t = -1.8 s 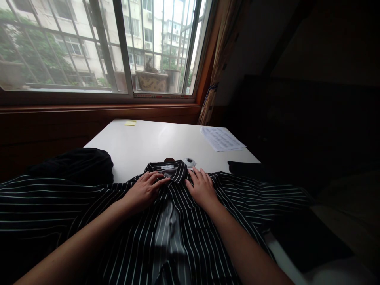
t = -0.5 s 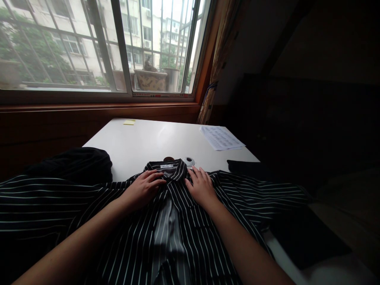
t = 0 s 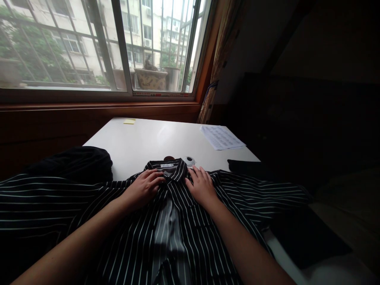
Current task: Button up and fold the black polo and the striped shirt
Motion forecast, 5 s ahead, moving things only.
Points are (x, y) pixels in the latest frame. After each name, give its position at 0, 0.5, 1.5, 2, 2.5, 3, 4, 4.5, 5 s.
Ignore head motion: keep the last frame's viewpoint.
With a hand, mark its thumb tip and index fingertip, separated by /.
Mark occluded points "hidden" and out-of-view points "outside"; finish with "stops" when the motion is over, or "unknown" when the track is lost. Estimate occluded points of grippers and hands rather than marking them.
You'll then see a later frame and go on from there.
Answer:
left hand: (158, 186)/(166, 181) (159, 186)/(168, 182) (163, 200)/(165, 202) (158, 201)/(160, 201) (154, 205)/(159, 203) (161, 199)/(163, 201) (163, 205)/(166, 203) (167, 204)/(171, 206) (159, 208)/(169, 199)
right hand: (187, 179)/(189, 169) (187, 179)/(189, 169) (187, 179)/(189, 169) (187, 179)/(189, 169) (187, 179)/(189, 169) (187, 179)/(189, 169) (177, 210)/(181, 208) (185, 205)/(180, 205) (183, 204)/(181, 203)

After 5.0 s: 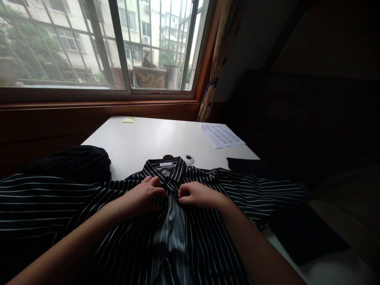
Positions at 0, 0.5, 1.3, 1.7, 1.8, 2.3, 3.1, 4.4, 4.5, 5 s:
left hand: (158, 207)/(168, 198) (163, 203)/(165, 202) (167, 192)/(169, 187) (166, 194)/(168, 185) (166, 197)/(168, 188) (166, 195)/(169, 191) (163, 194)/(163, 191) (168, 192)/(167, 190) (168, 192)/(167, 190) (167, 192)/(166, 193)
right hand: (182, 203)/(180, 201) (182, 202)/(178, 202) (178, 196)/(178, 196) (177, 195)/(177, 196) (176, 194)/(176, 195) (173, 195)/(173, 196) (172, 192)/(173, 193) (172, 188)/(172, 190) stops

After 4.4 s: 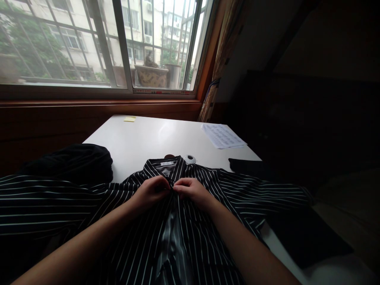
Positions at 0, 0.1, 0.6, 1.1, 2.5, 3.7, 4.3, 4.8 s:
left hand: (170, 192)/(169, 190) (169, 191)/(169, 190) (168, 192)/(168, 192) (167, 192)/(167, 193) (168, 193)/(172, 194) (170, 193)/(167, 197) stops
right hand: (174, 188)/(174, 190) (174, 188)/(173, 190) (174, 189)/(173, 190) (174, 187)/(172, 191) (172, 198)/(172, 192) (174, 197)/(174, 195) (174, 198)/(174, 195) (173, 194)/(174, 194)

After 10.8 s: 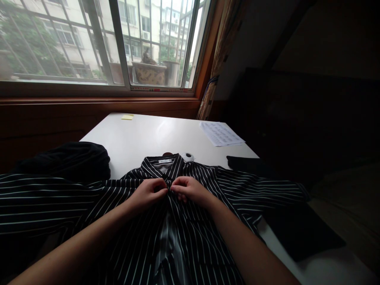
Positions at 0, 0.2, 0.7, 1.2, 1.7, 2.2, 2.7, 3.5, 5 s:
left hand: (168, 190)/(167, 193) (169, 190)/(167, 193) (169, 190)/(166, 193) (168, 190)/(167, 193) (168, 189)/(167, 193) (168, 190)/(168, 193) (168, 189)/(168, 193) (168, 189)/(166, 193) (162, 181)/(167, 170)
right hand: (171, 188)/(172, 190) (171, 190)/(171, 190) (172, 187)/(173, 188) (170, 189)/(172, 190) (170, 192)/(170, 191) (169, 195)/(170, 194) (170, 190)/(170, 192) (172, 183)/(172, 186) (174, 177)/(172, 166)

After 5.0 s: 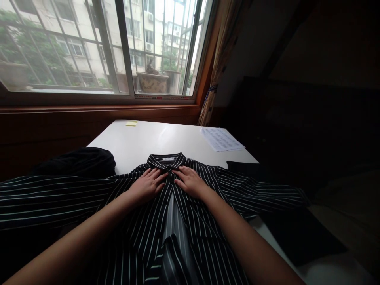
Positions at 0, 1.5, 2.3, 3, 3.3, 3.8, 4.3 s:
left hand: (165, 185)/(169, 174) outside (169, 198)/(170, 197) (168, 198)/(170, 198) (169, 194)/(170, 196) (173, 198)/(173, 198) (175, 200)/(176, 200)
right hand: (176, 181)/(174, 170) (181, 205)/(183, 205) (183, 199)/(181, 197) (187, 196)/(185, 197) (186, 195)/(185, 196) (186, 195)/(185, 195) (183, 196)/(181, 196)

